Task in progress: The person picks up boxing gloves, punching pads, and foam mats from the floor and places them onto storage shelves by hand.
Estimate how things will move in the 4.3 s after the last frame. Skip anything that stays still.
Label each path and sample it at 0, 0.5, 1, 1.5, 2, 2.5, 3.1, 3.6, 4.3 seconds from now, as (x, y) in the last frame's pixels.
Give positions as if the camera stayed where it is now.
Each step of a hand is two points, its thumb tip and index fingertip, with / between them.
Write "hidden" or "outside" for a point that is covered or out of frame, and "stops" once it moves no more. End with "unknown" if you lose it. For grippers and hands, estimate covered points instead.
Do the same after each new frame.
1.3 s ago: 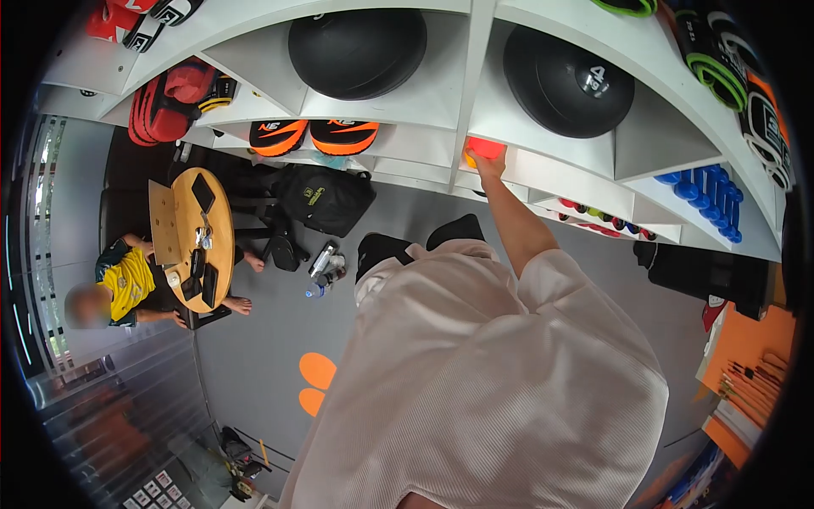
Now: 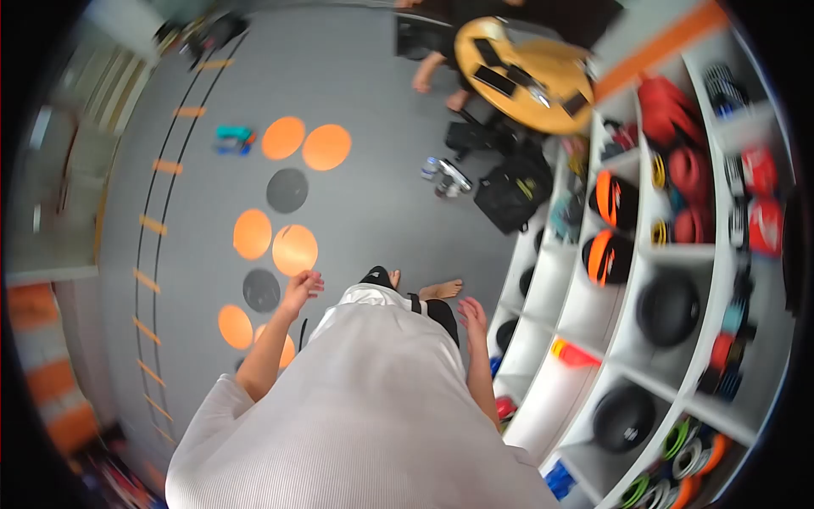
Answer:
stack of blue and gray foam pads: (233, 148) (233, 148) (233, 148) (233, 148) (233, 148) (233, 148) (226, 154) (187, 111) (128, 98)
left hand: (315, 275)/(320, 278) (262, 250)/(269, 247) (214, 279)/(220, 276) (207, 317)/(214, 317) (137, 199)/(142, 202) (196, 147)/(200, 152) (215, 141)/(218, 147) (171, 105)/(178, 110) (129, 72)/(138, 74)
right hand: (466, 307)/(466, 300) (355, 199)/(353, 196) (226, 135)/(227, 137) (192, 138)/(195, 144) (201, 86)/(200, 93) (247, 134)/(247, 139) (246, 147)/(246, 150) (208, 101)/(218, 104) (128, 101)/(140, 99)

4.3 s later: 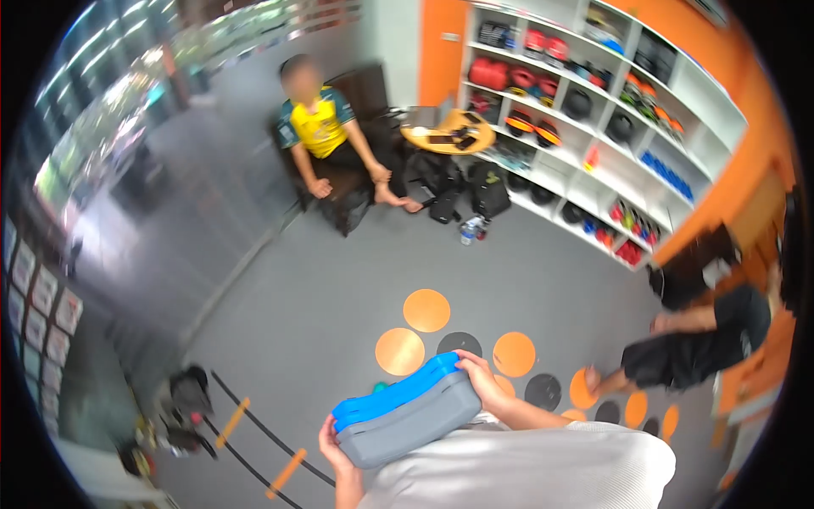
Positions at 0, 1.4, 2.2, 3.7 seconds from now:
stack of blue and gray foam pads: (406, 411) (567, 240) (599, 181) (611, 173)
left hand: (322, 427)/(335, 413) (528, 214)/(535, 226) (576, 147)/(575, 163) (604, 163)/(599, 167)
right hand: (458, 363)/(451, 353) (603, 260)/(599, 241) (614, 197)/(616, 201) (608, 177)/(614, 183)

